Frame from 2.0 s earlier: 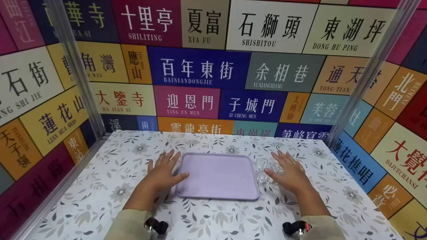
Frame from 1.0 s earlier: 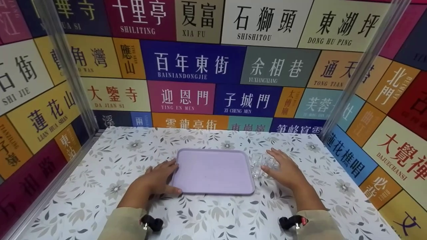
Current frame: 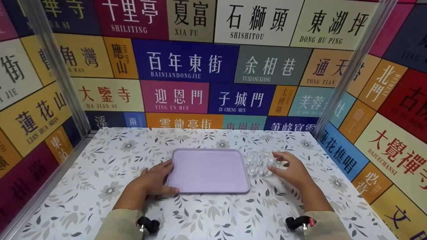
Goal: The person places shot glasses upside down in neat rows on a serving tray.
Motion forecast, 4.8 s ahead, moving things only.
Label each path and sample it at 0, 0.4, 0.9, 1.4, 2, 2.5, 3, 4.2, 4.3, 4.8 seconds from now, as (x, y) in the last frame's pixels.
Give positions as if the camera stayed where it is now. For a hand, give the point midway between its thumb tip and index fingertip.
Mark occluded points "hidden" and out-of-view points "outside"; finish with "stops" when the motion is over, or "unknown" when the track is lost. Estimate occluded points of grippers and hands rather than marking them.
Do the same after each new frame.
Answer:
clear shot glass: (272, 167) (272, 167) (271, 170) (271, 169) (270, 160) (261, 152) (235, 147) (183, 159) (181, 161) (179, 172)
right hand: (273, 156) (275, 160) (273, 167) (273, 166) (274, 153) (264, 148) (239, 144) (185, 154) (183, 156) (180, 165)

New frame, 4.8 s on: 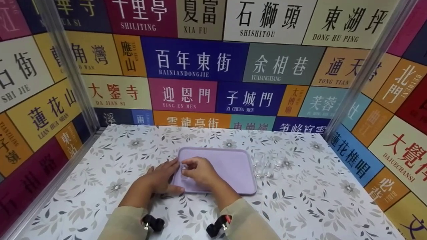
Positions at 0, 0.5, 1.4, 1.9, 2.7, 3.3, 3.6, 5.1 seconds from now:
clear shot glass: (278, 162) (278, 162) (278, 162) (278, 162) (278, 162) (278, 163) (278, 163) (274, 143)
right hand: (187, 164) (198, 153) (251, 139) (273, 137) (285, 146) (281, 158) (281, 159) (276, 138)

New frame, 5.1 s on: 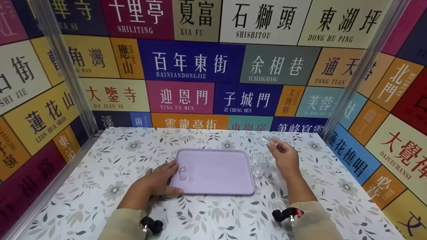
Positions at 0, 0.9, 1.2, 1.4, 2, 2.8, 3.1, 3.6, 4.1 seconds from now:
clear shot glass: (271, 143) (228, 148) (210, 152) (202, 155) (195, 165) stops
right hand: (273, 138) (228, 142) (213, 147) (205, 149) (198, 158) (203, 157) (209, 155) (227, 153) (249, 151)

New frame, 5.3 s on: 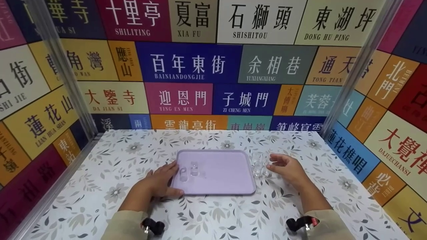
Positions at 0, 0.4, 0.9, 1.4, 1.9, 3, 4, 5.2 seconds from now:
clear shot glass: (266, 171) (266, 171) (267, 171) (269, 165) (268, 158) (232, 150) (208, 163) (205, 174)
right hand: (272, 157) (269, 166) (269, 168) (271, 161) (269, 155) (231, 145) (210, 157) (209, 164)

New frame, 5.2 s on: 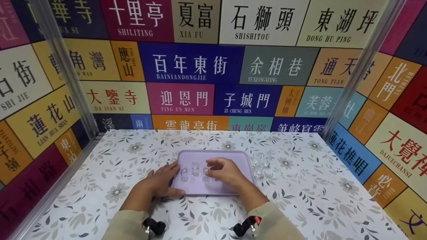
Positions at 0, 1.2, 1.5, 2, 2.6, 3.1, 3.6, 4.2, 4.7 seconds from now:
clear shot glass: (258, 172) (258, 172) (258, 172) (258, 172) (258, 172) (258, 172) (258, 171) (261, 164) (257, 155)
right hand: (211, 164) (247, 152) (257, 151) (265, 153) (263, 162) (261, 169) (261, 168) (263, 160) (259, 152)

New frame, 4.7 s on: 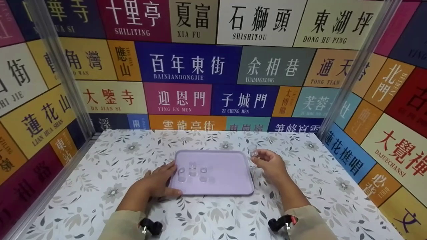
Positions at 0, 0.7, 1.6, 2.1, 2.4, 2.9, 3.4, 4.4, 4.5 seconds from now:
clear shot glass: (254, 155) (238, 150) (218, 156) (212, 164) (210, 166) stops
right hand: (256, 152) (240, 144) (220, 150) (214, 158) (214, 160) (221, 155) (235, 146) (264, 142) (267, 142)

